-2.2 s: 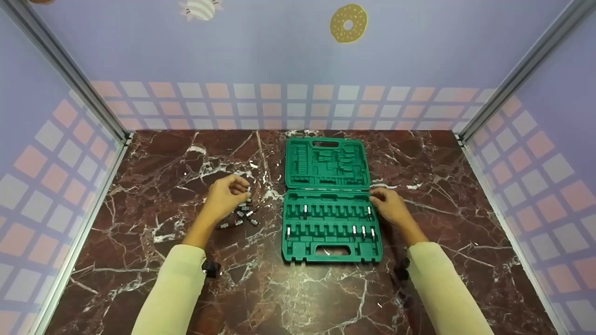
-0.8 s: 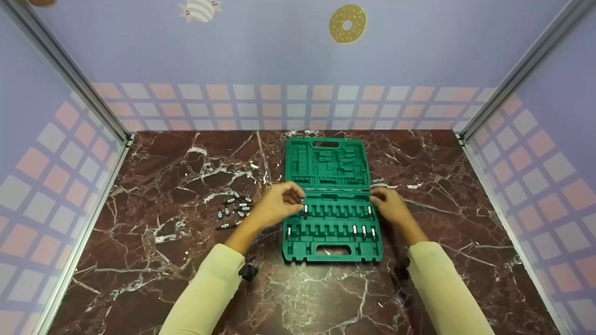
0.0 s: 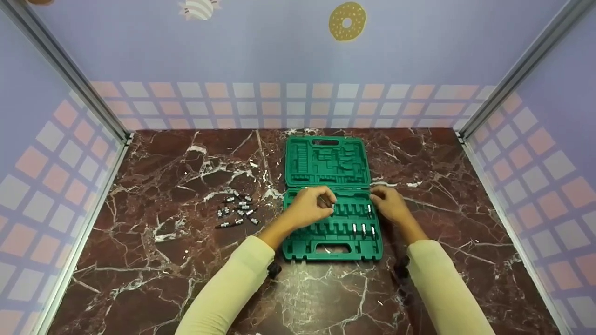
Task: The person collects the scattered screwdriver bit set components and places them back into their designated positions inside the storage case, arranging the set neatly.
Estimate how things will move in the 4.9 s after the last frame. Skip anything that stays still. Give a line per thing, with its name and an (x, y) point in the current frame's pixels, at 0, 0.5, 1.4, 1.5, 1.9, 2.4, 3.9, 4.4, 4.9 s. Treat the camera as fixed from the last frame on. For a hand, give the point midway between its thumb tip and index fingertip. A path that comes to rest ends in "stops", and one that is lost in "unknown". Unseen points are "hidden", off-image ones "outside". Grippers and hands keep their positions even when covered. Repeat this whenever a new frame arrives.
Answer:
silver and black bit socket: (332, 206) (340, 219) (345, 227) stops
left hand: (331, 204) (339, 216) (345, 221) (346, 222) (347, 219) (346, 218) (332, 211) (317, 208) (294, 206)

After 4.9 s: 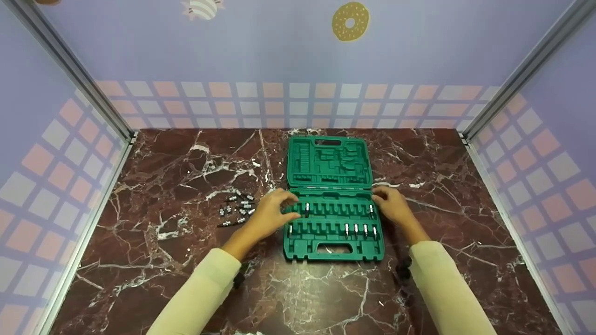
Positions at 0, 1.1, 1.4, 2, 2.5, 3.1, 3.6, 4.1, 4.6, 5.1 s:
silver and black bit socket: (224, 224) (224, 224) (224, 224) (225, 224) (226, 223) (228, 218) (238, 216) (257, 211) (281, 210) (299, 212)
left hand: (296, 206) (246, 219) (236, 220) (229, 220) (227, 218) (227, 215) (236, 213) (255, 208) (278, 208) (296, 211)

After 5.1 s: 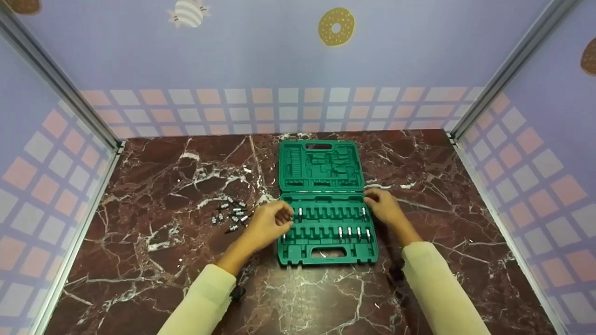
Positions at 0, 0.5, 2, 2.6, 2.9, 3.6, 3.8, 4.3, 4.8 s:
silver and black bit socket: (292, 218) (309, 221) (331, 231) stops
left hand: (289, 216) (307, 218) (330, 225) (332, 221) (331, 221) (329, 221) (326, 219) (301, 216) (275, 209)

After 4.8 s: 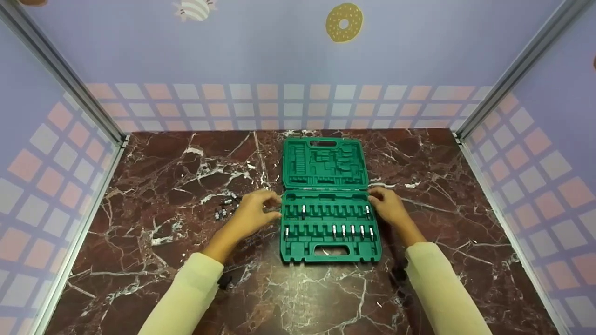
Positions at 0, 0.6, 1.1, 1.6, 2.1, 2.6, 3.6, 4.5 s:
silver and black bit socket: (217, 216) (217, 216) (217, 216) (217, 216) (217, 215) (218, 215) (227, 210) (248, 206)
left hand: (278, 206) (247, 209) (228, 213) (218, 213) (217, 210) (217, 211) (223, 208) (245, 204)

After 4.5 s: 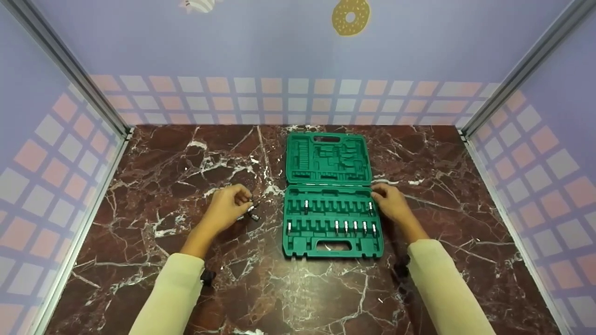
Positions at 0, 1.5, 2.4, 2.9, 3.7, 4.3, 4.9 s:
silver and black bit socket: (250, 200) (313, 215) (327, 224) stops
left hand: (248, 198) (311, 212) (326, 220) (327, 216) stops

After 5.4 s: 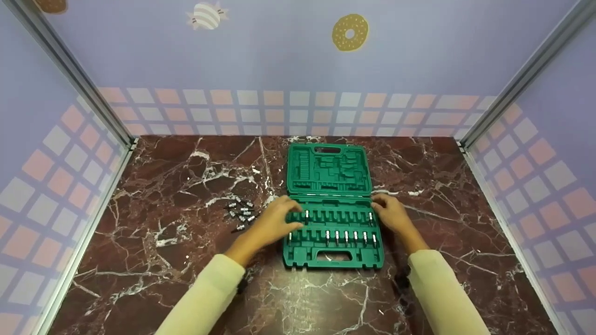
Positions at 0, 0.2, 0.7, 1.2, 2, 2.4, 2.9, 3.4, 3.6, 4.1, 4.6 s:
silver and black bit socket: (238, 228) (238, 228) (238, 228) (238, 228) (239, 228) (240, 225) (247, 220) (259, 216) (266, 216) (284, 214) (301, 218)
left hand: (299, 215) (283, 213) (253, 217) (238, 222) (240, 225) (240, 223) (246, 218) (258, 213) (265, 212) (284, 212) (299, 215)

